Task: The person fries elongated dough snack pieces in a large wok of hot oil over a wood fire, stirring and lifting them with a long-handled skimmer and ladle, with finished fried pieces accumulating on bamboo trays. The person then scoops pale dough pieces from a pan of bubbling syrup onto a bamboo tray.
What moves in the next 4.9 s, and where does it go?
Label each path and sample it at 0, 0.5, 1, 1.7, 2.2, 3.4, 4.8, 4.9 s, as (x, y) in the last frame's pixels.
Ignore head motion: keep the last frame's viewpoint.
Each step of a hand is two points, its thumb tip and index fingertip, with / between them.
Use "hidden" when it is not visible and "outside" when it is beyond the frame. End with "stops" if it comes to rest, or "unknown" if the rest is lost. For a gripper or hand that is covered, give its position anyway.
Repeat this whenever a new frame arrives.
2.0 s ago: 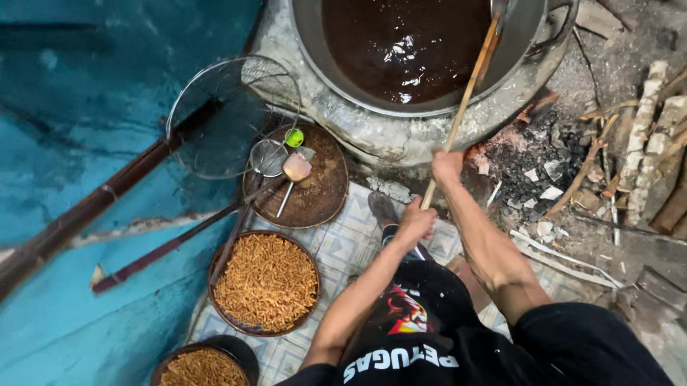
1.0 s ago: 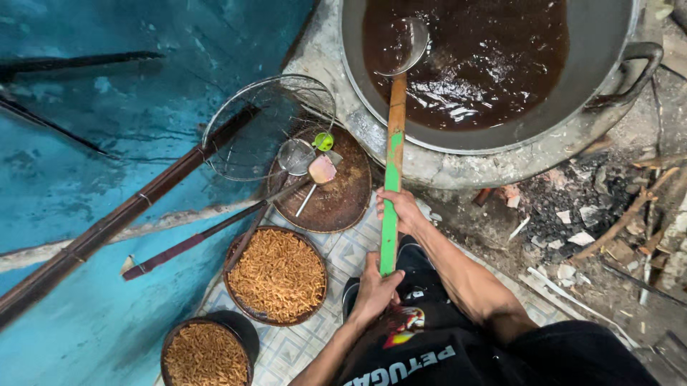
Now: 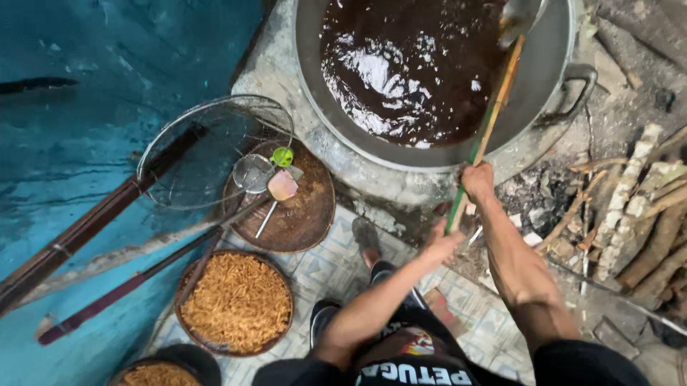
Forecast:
long skimmer with green wooden handle: (492, 116) (463, 102) (436, 160) (429, 198) (493, 154) (356, 202) (319, 307) (307, 312)
left hand: (464, 231)/(459, 224) (512, 232)/(501, 215) (519, 299)/(515, 295) (457, 348)/(464, 343) (477, 278)/(475, 270) (386, 313)/(377, 311) outside outside
right hand: (465, 159)/(466, 165) (460, 154)/(468, 165) (458, 222)/(457, 221) (441, 240)/(430, 238) (474, 188)/(478, 195) (350, 232)/(349, 233) (302, 361)/(301, 355) (288, 355)/(293, 354)

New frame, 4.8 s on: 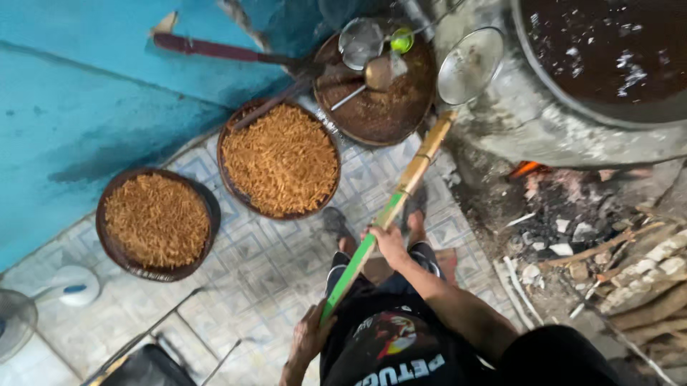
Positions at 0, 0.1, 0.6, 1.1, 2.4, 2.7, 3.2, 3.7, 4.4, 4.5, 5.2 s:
long skimmer with green wooden handle: (406, 184) (386, 186) (350, 180) (370, 189) outside outside (665, 143) outside outside outside outside
left hand: (333, 313)/(324, 293) (325, 299)/(317, 284) (317, 272)/(318, 281) (293, 296)/(290, 288) (635, 143)/(632, 116) (464, 180)/(458, 170) (470, 169)/(470, 157) (401, 196)/(399, 188) (413, 180)/(413, 171) (411, 186)/(411, 177) (409, 186)/(409, 176)
right hand: (368, 224)/(366, 220) (349, 216)/(350, 218) (323, 195)/(342, 196) (334, 216)/(341, 225) (637, 90)/(631, 88) (652, 62)/(648, 68) (659, 199)/(647, 200) outside outside outside outside

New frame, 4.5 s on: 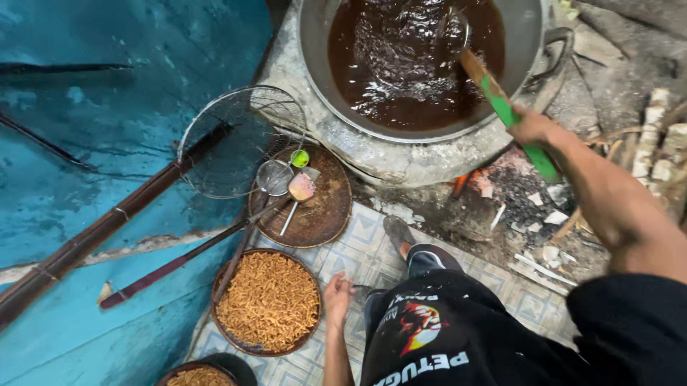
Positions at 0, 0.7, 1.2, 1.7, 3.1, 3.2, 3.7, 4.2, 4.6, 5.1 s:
long skimmer with green wooden handle: (491, 89) (497, 140) (436, 70) (509, 134) (454, 191) (449, 192) (445, 196) stops
left hand: (347, 277)/(345, 269) (347, 277)/(345, 267) (351, 295)/(349, 286) (353, 258)/(351, 249) (322, 315)/(323, 308) (321, 324)/(324, 317) (322, 325)/(324, 321) (326, 323)/(329, 322) stops
right hand: (510, 131)/(507, 104) (531, 181)/(523, 148) (439, 106)/(440, 82) (545, 182)/(540, 148) (423, 268)/(450, 240) (415, 269)/(441, 246) (412, 272)/(437, 251) (414, 272)/(439, 251) (412, 283)/(438, 263) (410, 286)/(436, 268)

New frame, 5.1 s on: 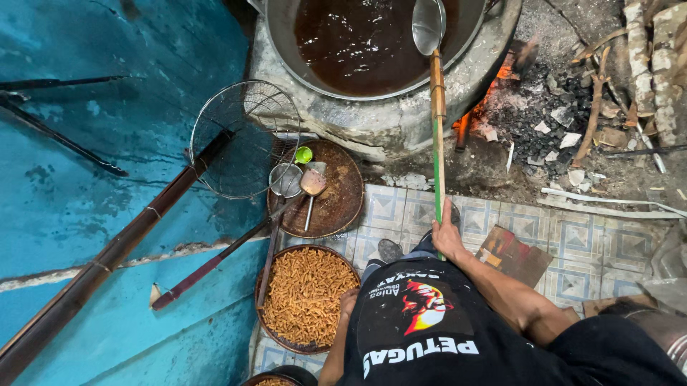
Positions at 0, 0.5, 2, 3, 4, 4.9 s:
long skimmer with green wooden handle: (438, 127) (439, 124) (424, 66) (390, 84) (395, 133) (391, 143)
left hand: (366, 286)/(370, 280) (368, 285)/(373, 279) (372, 280)/(375, 281) (374, 271)/(375, 268) (375, 348)/(376, 346) (369, 339)/(367, 332)
right hand: (433, 222)/(453, 197) (434, 220)/(453, 195) (425, 142)/(443, 106) (433, 152)/(432, 126) (449, 194)/(443, 168) (445, 215)/(442, 184)

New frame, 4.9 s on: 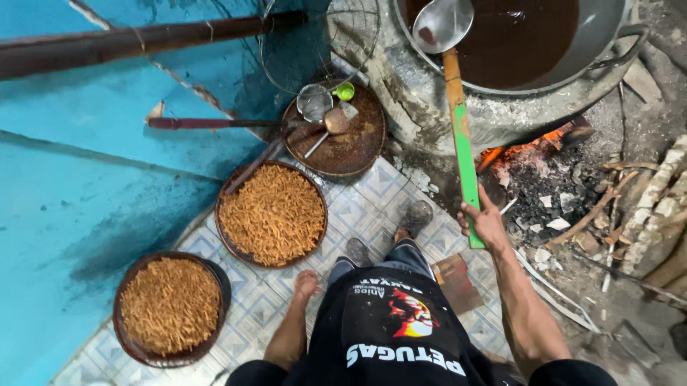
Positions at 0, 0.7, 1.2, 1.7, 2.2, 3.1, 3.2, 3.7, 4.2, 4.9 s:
long skimmer with green wooden handle: (459, 118) (395, 173) (357, 151) (282, 133) (233, 108) (259, 121) stops
left hand: (320, 274)/(321, 268) (325, 273)/(323, 275) (311, 257)/(311, 249) (274, 182)/(266, 172) (306, 252)/(303, 249) (293, 310)/(289, 308) (288, 331)/(285, 329) outside outside (442, 380)/(433, 370)
right hand: (462, 206)/(474, 181) (453, 268)/(449, 237) (361, 184)/(363, 186) (254, 130)/(248, 130) (171, 102)/(166, 104) (299, 217)/(298, 217) (275, 228)/(276, 231) (224, 383)/outside outside outside

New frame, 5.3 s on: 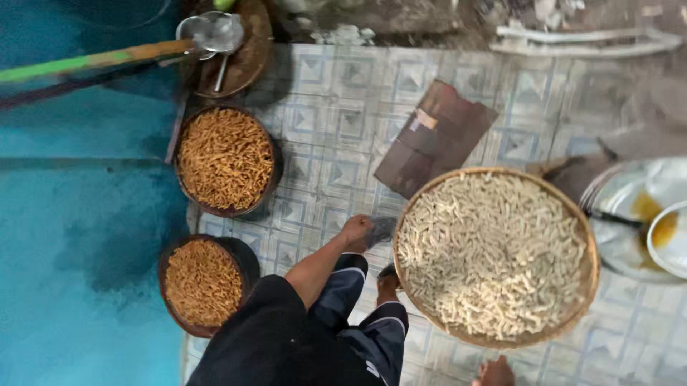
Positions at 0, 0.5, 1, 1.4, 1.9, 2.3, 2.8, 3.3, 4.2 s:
large wire strainer with bamboo handle: hidden hidden outside outside (2, 37) outside outside outside outside
left hand: (382, 217)/(382, 215) outside outside outside outside (44, 170)/(61, 176) (187, 59)/(180, 77) (227, 23)/(220, 40) (206, 39)/(213, 47)
right hand: (478, 333)/(484, 336) (391, 190)/(391, 197) outside/(96, 9) outside outside outside outside outside (350, 196)/(359, 197)

